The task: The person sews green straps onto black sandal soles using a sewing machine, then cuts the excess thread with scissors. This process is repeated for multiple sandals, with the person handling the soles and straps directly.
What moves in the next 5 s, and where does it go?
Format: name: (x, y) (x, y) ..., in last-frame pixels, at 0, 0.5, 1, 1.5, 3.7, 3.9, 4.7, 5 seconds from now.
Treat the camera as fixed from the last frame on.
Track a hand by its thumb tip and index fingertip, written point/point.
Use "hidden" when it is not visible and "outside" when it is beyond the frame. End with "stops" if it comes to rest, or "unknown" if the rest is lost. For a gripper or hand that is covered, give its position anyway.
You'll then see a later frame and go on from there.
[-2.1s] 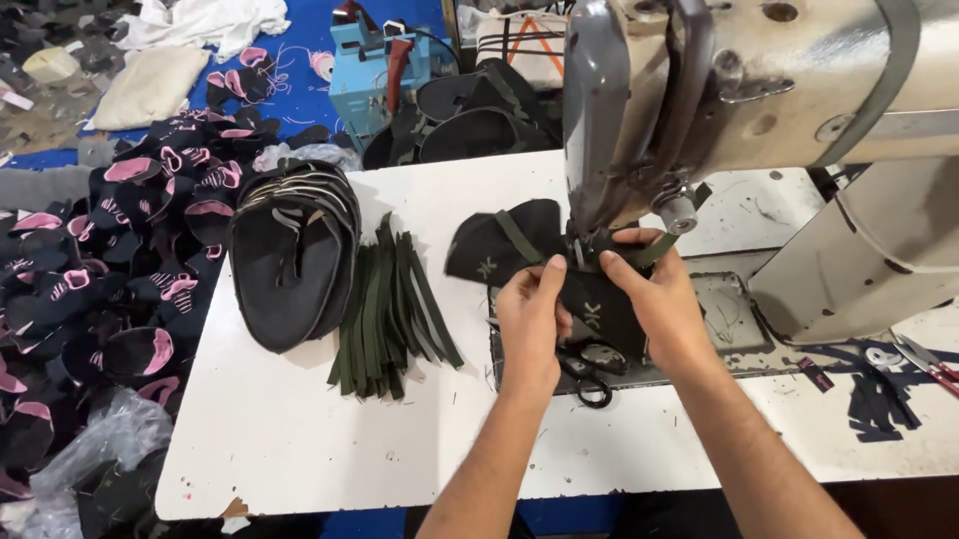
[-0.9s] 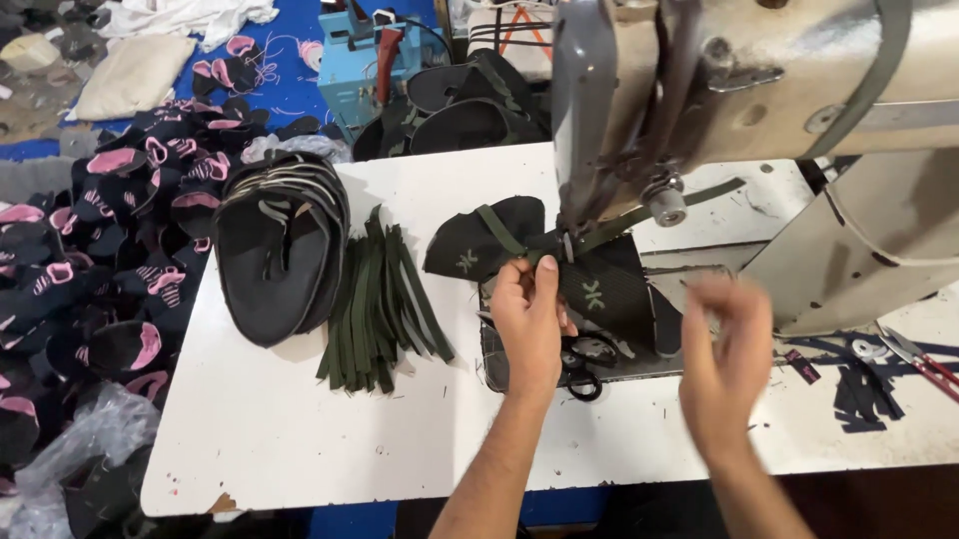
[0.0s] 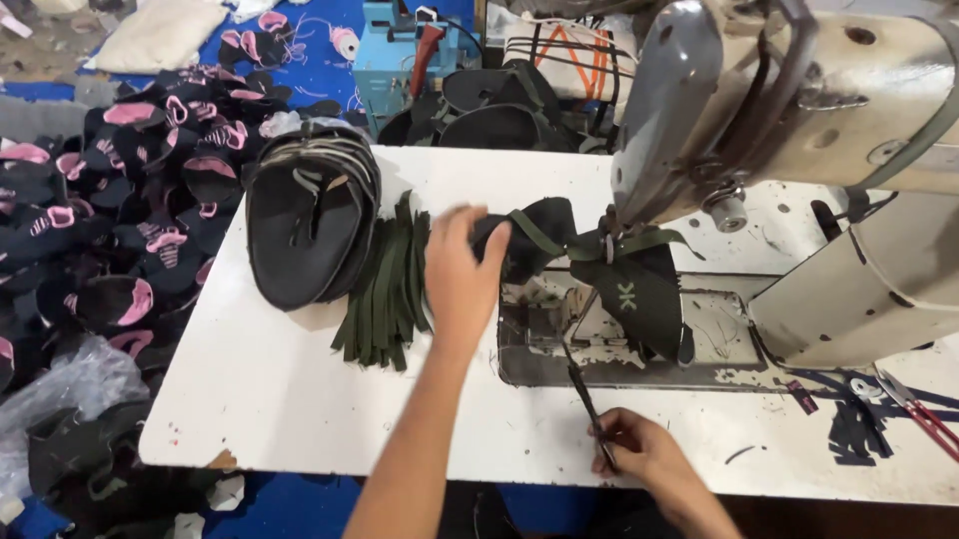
black scissors: (584, 397) (578, 320) (569, 351) stops
black shoe upper with green strap: (524, 240) (462, 234) (486, 9) (486, 9) hidden hidden hidden hidden
black shoe upper with green strap: (632, 287) (632, 287) (632, 287) (606, 233) (574, 224) stops
black shoe upper: (306, 232) (306, 232) (306, 232) (306, 232) (258, 305) (262, 309) (657, 492) (642, 496)
left hand: (505, 229)/(479, 214) (506, 274)/(493, 279) (550, 232)/(544, 166) (599, 271)/(598, 268) (258, 338)/(188, 338) (252, 354)/(185, 365) (434, 339)/(443, 328) (437, 316)/(452, 311)
right hand: (601, 448)/(593, 433) (575, 354)/(575, 365) (579, 367)/(591, 335) (623, 285)/(632, 267) unknown

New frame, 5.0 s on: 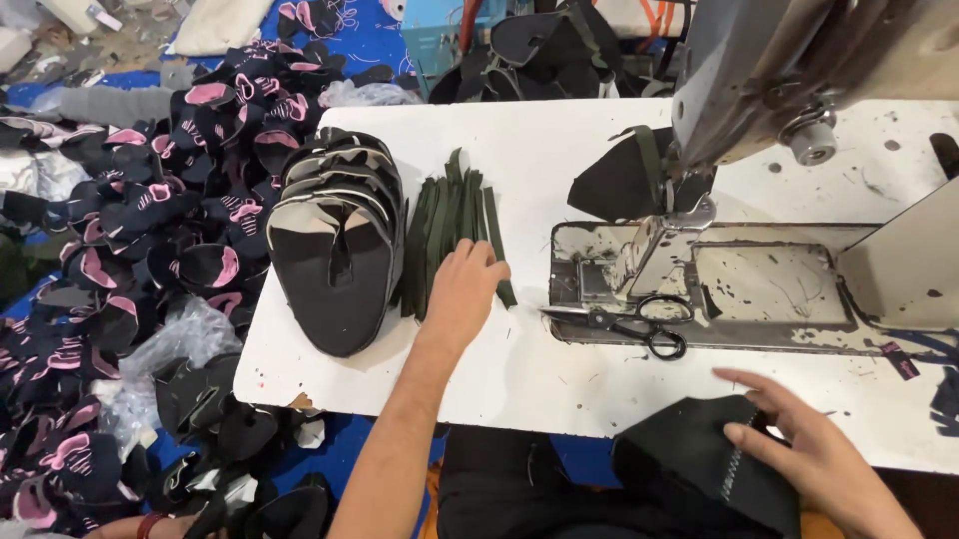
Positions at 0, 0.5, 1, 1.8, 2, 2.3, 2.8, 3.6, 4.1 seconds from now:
black shoe upper: (707, 464) (689, 460) (686, 459) (680, 450) (669, 435) (674, 428) (686, 435) (697, 445) (695, 447)
green strap: hidden (491, 266) (472, 321) (485, 272) (488, 272) (477, 325) stops
green strap: hidden hidden hidden hidden hidden (495, 332) (640, 462) (671, 474) (655, 470)
left hand: (488, 280)/(502, 274) (486, 266)/(490, 251) (476, 257)/(473, 251) (482, 264)/(475, 263) (477, 276)/(473, 279) (497, 303)/(492, 296) (653, 397)/(649, 395) (667, 402)/(658, 405) (670, 404)/(642, 391)
right hand: (717, 422)/(710, 385) (702, 425)/(699, 403) (700, 421)/(700, 418) (691, 416)/(691, 419) (676, 407)/(679, 409) (674, 397)/(673, 393) (670, 406)/(670, 388) (682, 401)/(668, 409) (680, 405)/(669, 410)

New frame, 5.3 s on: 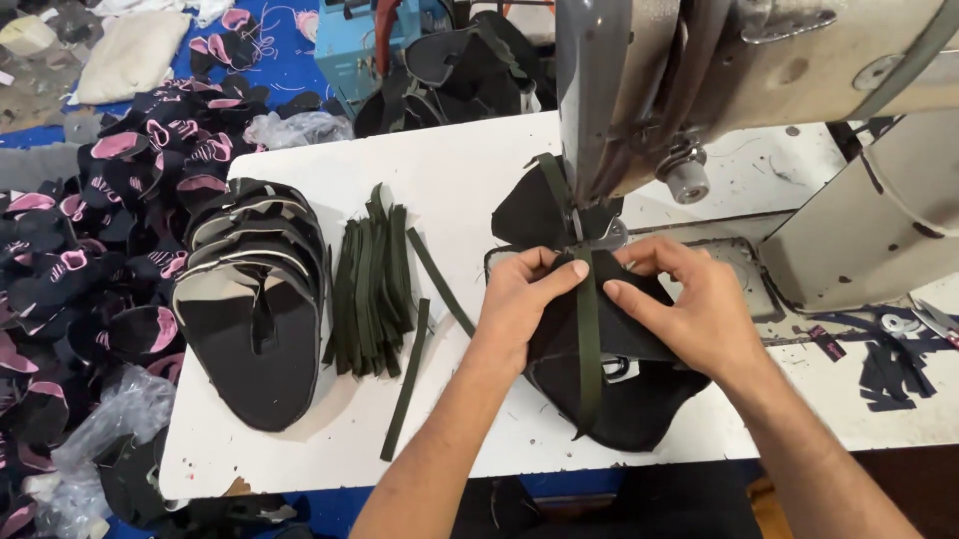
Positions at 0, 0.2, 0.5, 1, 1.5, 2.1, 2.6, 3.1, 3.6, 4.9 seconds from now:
black shoe upper: (607, 347) (608, 345) (614, 326) (621, 318) (633, 318) (629, 315) (632, 307) (628, 301) (616, 293) (611, 267)
green strap: (589, 341) (589, 336) (583, 323) (599, 311) (609, 305) (596, 317) (598, 311) (599, 296) (599, 254) (577, 226)
left hand: (579, 264)/(576, 273) (578, 261)/(575, 273) (578, 249)/(573, 258) (578, 267)/(568, 239) (588, 296)/(578, 248) (583, 304)/(592, 295) (579, 281)/(592, 265) (581, 289)/(590, 265) (558, 247)/(557, 251) (566, 237)/(573, 251)
right hand: (613, 290)/(622, 260) (615, 286)/(625, 257) (614, 271)/(635, 236) (606, 272)/(633, 223) (613, 283)/(628, 222) (616, 261)/(628, 234) (621, 229)/(635, 208) (608, 322)/(629, 251) (631, 259)/(636, 216) (669, 301)/(666, 278)

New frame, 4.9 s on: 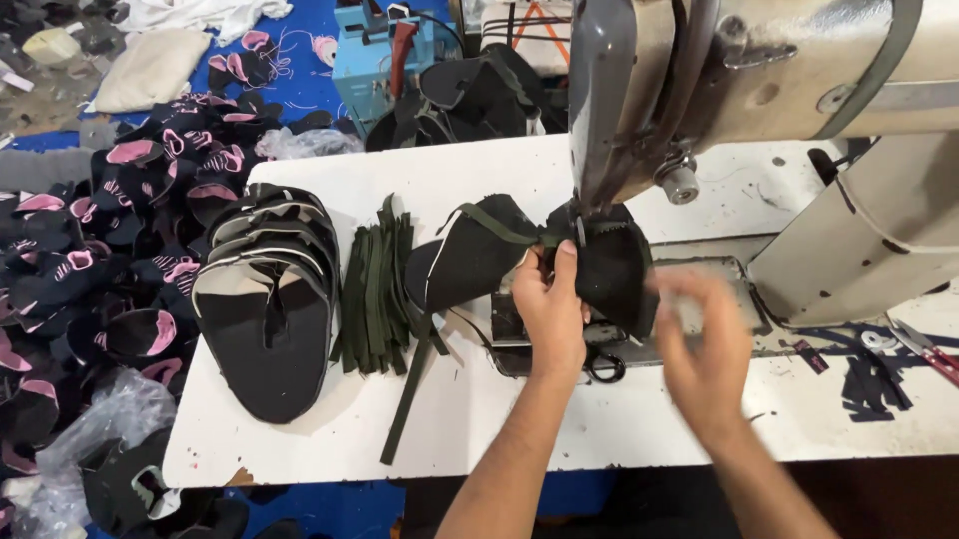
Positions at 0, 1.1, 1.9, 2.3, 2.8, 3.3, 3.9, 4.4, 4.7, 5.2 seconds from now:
black scissors: (596, 364) (594, 389) (568, 339) (571, 369) (584, 359) stops
black shoe upper with green strap: (472, 255) (472, 255) (460, 247) (441, 218) (461, 89) stops
black shoe upper: (607, 273) (612, 274) (612, 274) (612, 274) (599, 232) (578, 233) (582, 238) (573, 232) (571, 222) (564, 218)
green strap: (577, 232) (577, 231) (577, 231) (577, 231) (579, 229) (581, 226) (589, 237) (578, 224) (575, 211) hidden
left hand: (566, 244)/(572, 257) (499, 292)/(485, 272) (466, 288)/(452, 299) (419, 252)/(391, 253) (556, 261)/(558, 244) (575, 275)/(584, 267) (579, 281)/(584, 270) (576, 275)/(580, 272) (575, 259)/(577, 260) (569, 250)/(567, 253)
right hand: (660, 304)/(657, 283) (614, 435)/(614, 428) (558, 371)/(566, 385) (570, 406)/(587, 402) (596, 317)/(614, 265) (620, 287)/(610, 274) (616, 282)/(620, 272) (618, 272)/(618, 271) (614, 264)/(611, 254) unknown

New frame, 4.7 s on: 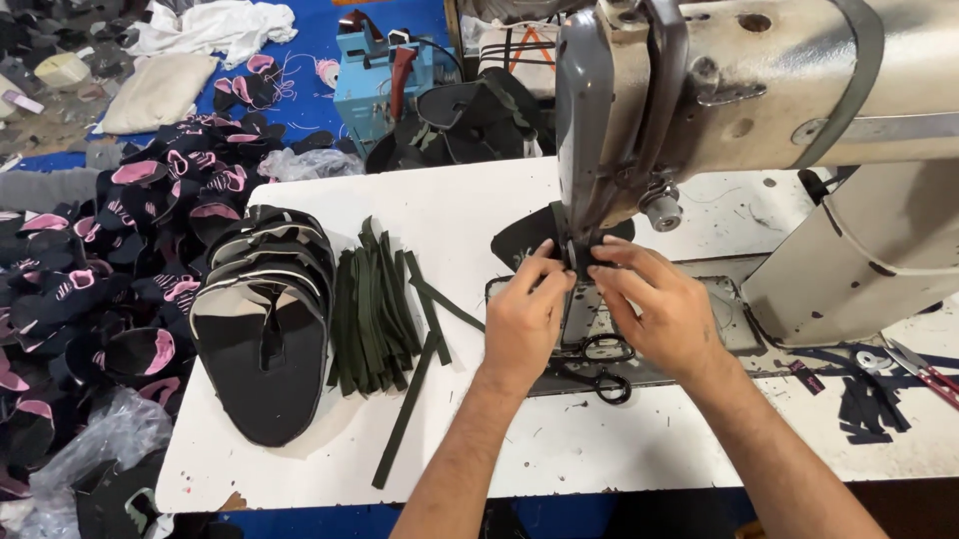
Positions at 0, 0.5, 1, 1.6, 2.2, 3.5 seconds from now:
black shoe upper: (261, 362) (261, 362) (261, 362) (227, 394) (628, 498) (625, 493)
green strap: (406, 409) (406, 409) (406, 409) (406, 409) hidden (605, 515)
left hand: (564, 278)/(566, 280) (559, 269)/(556, 273) (361, 338)/(322, 333) (232, 444)/(205, 443) (442, 372)/(425, 356) (605, 441)/(598, 443)

